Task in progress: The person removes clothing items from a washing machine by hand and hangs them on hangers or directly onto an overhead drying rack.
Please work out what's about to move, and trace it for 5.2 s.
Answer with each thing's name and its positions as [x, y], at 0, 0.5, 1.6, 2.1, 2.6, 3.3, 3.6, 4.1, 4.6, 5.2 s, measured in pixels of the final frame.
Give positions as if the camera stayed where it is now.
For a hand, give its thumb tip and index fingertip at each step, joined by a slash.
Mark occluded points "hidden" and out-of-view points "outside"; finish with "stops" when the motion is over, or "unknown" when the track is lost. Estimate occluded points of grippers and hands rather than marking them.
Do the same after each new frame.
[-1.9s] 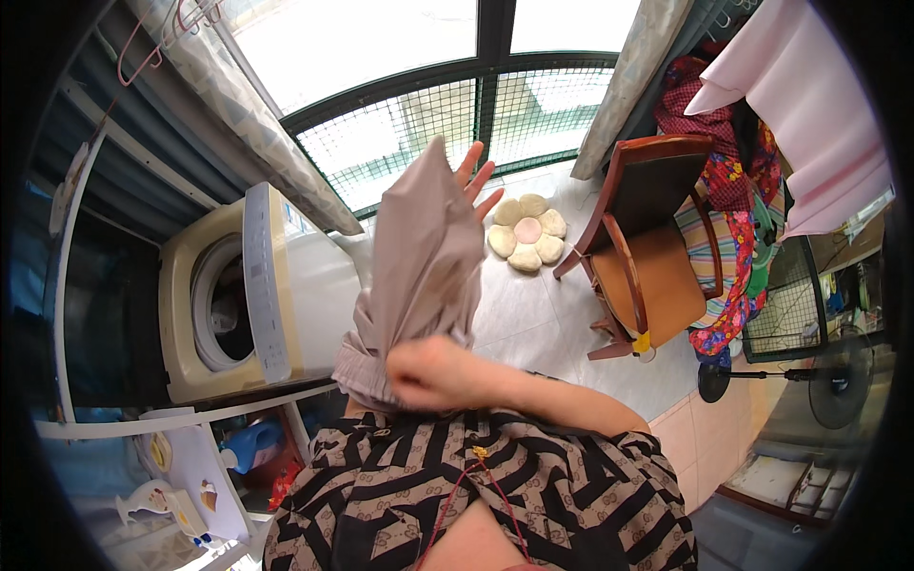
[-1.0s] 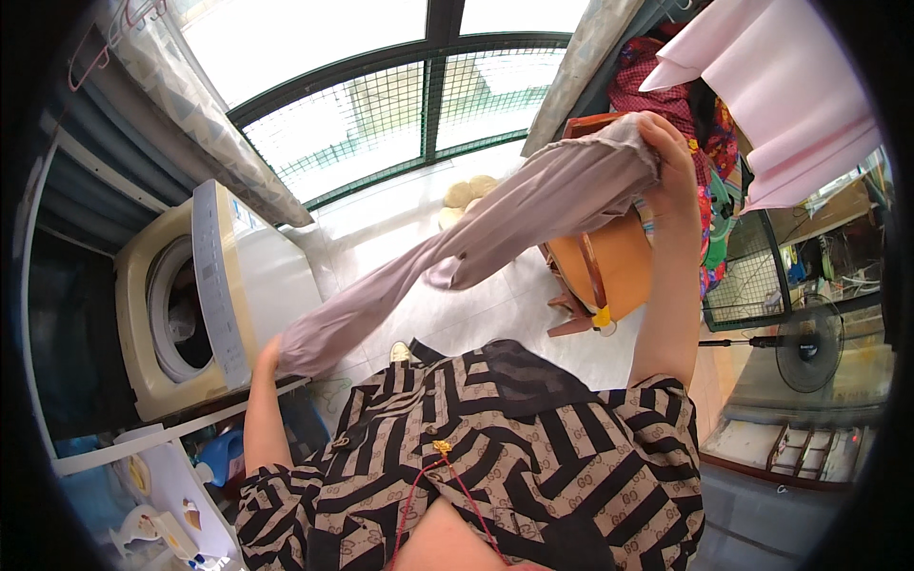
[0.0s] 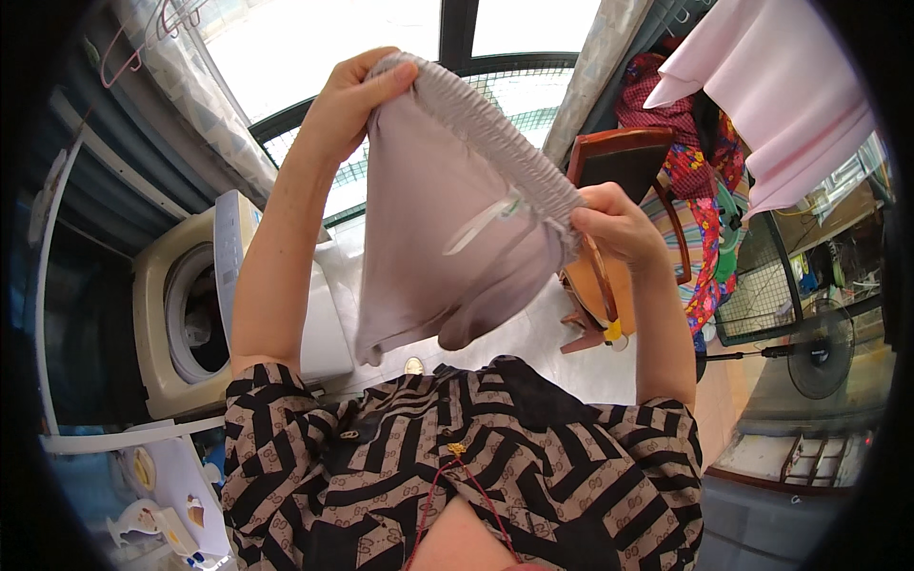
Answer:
mauve trousers: [450, 214] [457, 220] [534, 228] [564, 253] [614, 258] [514, 206] [405, 217] [328, 208] [387, 124] [409, 124]
left hand: [411, 68]/[419, 81] [377, 166]/[372, 147] [475, 184]/[492, 126] [552, 171]/[551, 135] [562, 161]/[566, 153] [374, 84]/[398, 80] [382, 89]/[398, 31] [371, 59]/[382, 1] [324, 53]/[323, 12] [338, 64]/[337, 17]
right hand: [574, 222]/[554, 228] [607, 152]/[597, 157] [640, 129]/[597, 126] [677, 168]/[636, 151] [684, 191]/[635, 171] [574, 131]/[533, 130] [474, 144]/[458, 151] [447, 149]/[426, 134] outside outside

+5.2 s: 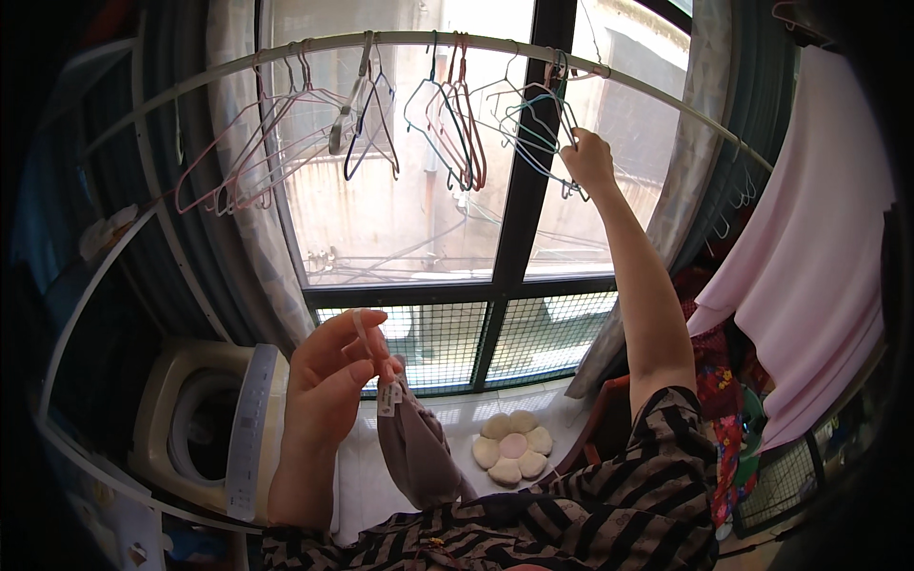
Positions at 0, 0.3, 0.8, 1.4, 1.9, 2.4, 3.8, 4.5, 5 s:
mauve trousers: [417, 450] [395, 461] [368, 470] [381, 478] [405, 477] [387, 477] [386, 468] [386, 466] [392, 455]
blue wire hanger: [550, 140] [553, 127] [557, 133] [560, 128] [560, 129] [559, 133] [555, 141] [571, 153] [567, 212]
left hand: [369, 373]/[378, 313] [348, 372]/[356, 318] [335, 388]/[349, 338] [330, 393]/[343, 349] [353, 394]/[364, 360] [342, 396]/[354, 365] [343, 387]/[355, 363] [359, 384]/[367, 365] [359, 385]/[366, 371]
right hand: [571, 149]/[572, 143] [585, 128]/[581, 133] [597, 127]/[595, 135] [597, 122]/[596, 122] [595, 128]/[591, 130] [597, 124]/[593, 130] [600, 159]/[597, 153] [622, 168]/[619, 161] [621, 213]/[618, 206]

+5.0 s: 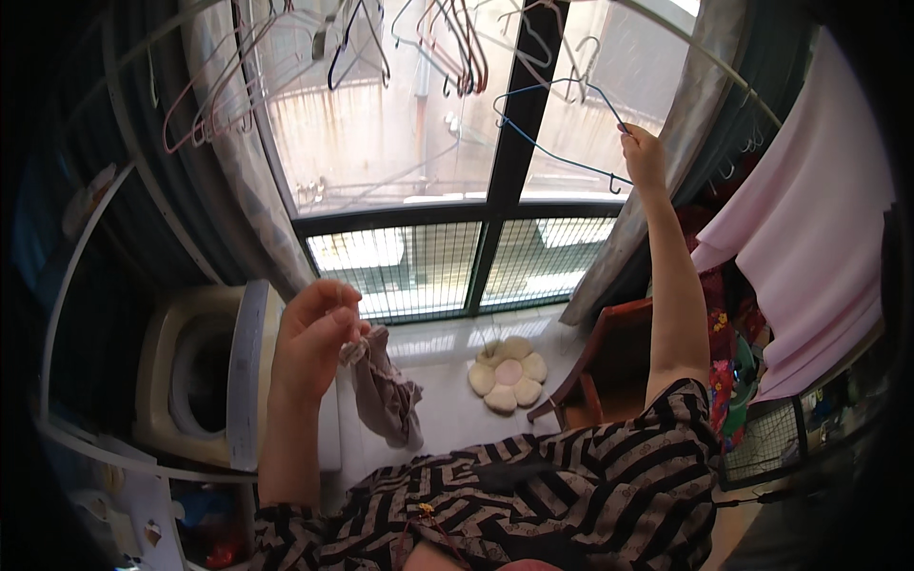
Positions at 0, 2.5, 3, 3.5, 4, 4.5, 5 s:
mauve trousers: [386, 388] [423, 296] [407, 296] [391, 296] [394, 302] [428, 277] [455, 257]
blue wire hanger: [567, 128] hidden hidden [496, 252] [478, 276] [544, 277] [617, 278]
left hand: [347, 312]/[353, 295] [399, 316]/[383, 268] [369, 340]/[375, 317] [434, 288]/[440, 247] [371, 296]/[377, 265] [308, 280]/[313, 279] [419, 260]/[418, 270]

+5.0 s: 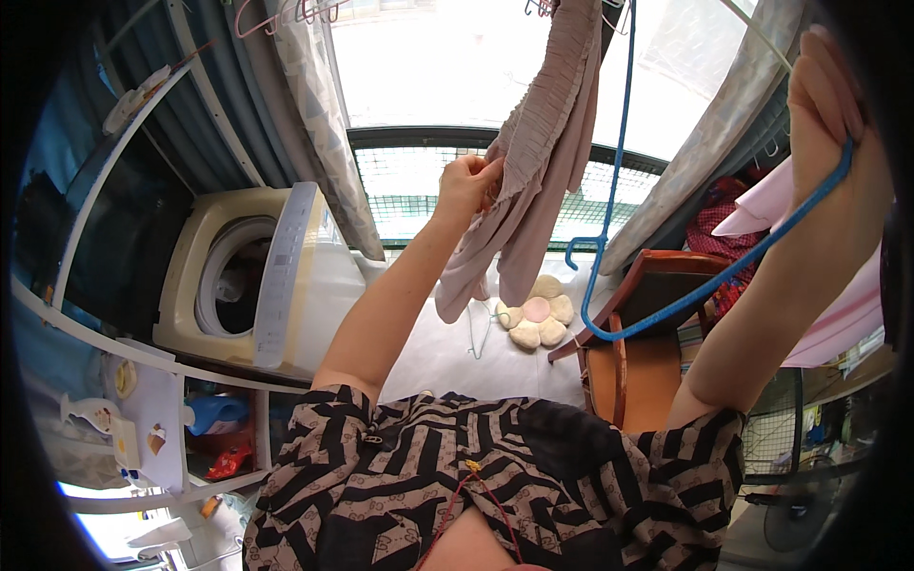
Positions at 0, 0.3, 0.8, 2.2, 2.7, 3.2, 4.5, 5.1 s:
mauve trousers: [536, 164] [556, 177] [556, 200] [552, 193] [565, 207] [552, 218] [528, 315] [621, 364]
blue wire hanger: [707, 178] [748, 189] [762, 215] hidden hidden hidden [655, 263] [732, 204]
left hand: [501, 160]/[496, 172] [493, 167]/[495, 170] [446, 144]/[454, 154] [473, 232]/[481, 228] [480, 281]/[480, 270] [466, 273]/[467, 277] [514, 277]/[519, 260] [621, 84]/[610, 96]

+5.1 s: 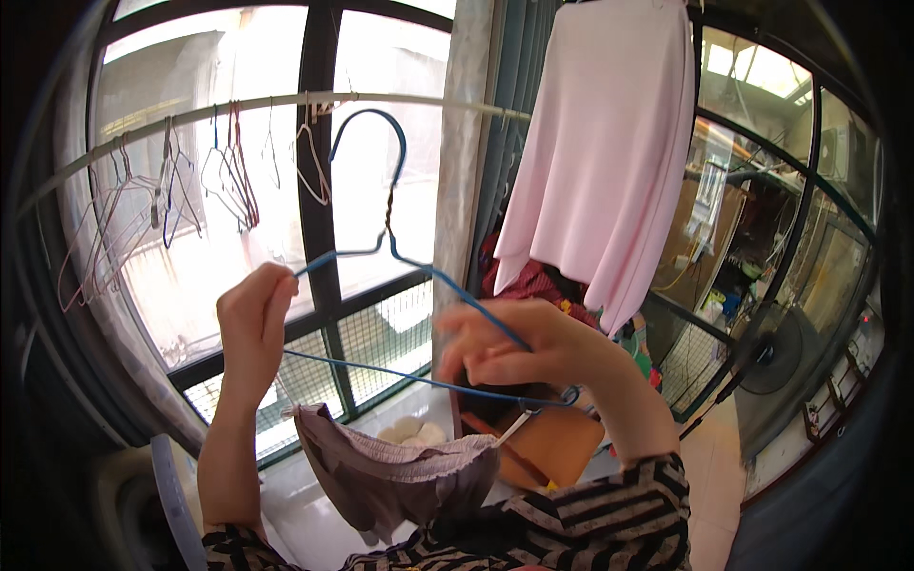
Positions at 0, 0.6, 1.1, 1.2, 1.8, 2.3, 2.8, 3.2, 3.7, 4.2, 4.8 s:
mauve trousers: [400, 471] [512, 426] [576, 365] [577, 356] [614, 320] [655, 291] [652, 285] [621, 269] [556, 186] [507, 153] [540, 278]
blue wire hanger: [407, 307] [577, 175] [655, 130] [653, 132] [669, 136] [679, 141] [676, 134] [659, 87] outside outside hidden
pink wire hanger: hidden outside outside outside outside outside outside outside outside outside [283, 177]
left hand: [290, 280]/[290, 292] [465, 122]/[458, 126] [496, 74]/[499, 46] [502, 50]/[504, 25] [639, 12]/outside [671, 0]/outside outside outside outside [158, 122]/[181, 115] unknown
right hand: [481, 367]/[452, 337] [729, 233]/[711, 278] [768, 185]/[760, 211] [768, 184]/[759, 207] [767, 180]/[758, 200] [764, 178]/[755, 195] [755, 170]/[748, 184] [738, 119]/[729, 127] outside outside [657, 13]/[642, 15]

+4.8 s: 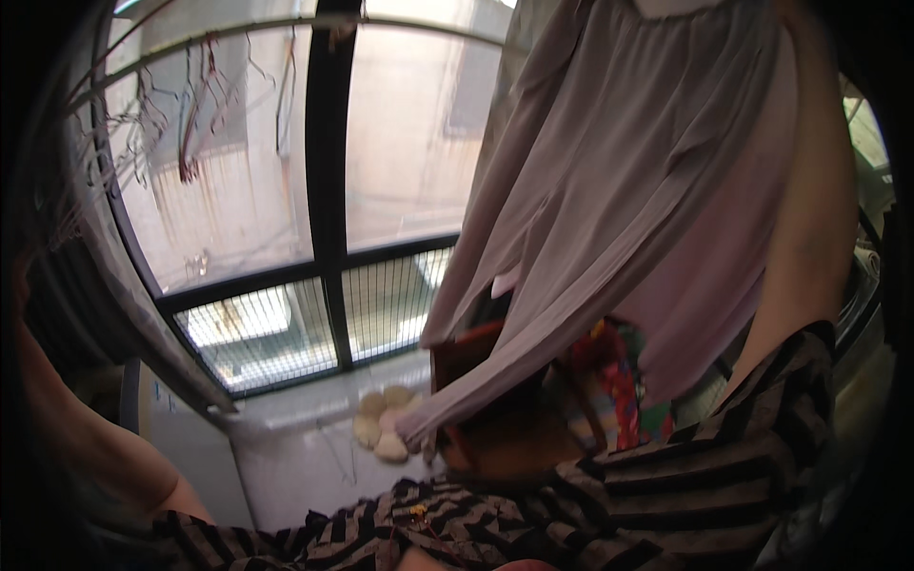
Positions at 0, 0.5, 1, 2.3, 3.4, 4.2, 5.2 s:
pink wire hanger: [147, 141] [207, 238] [250, 365] [173, 409] [231, 431] [234, 435] [194, 434]

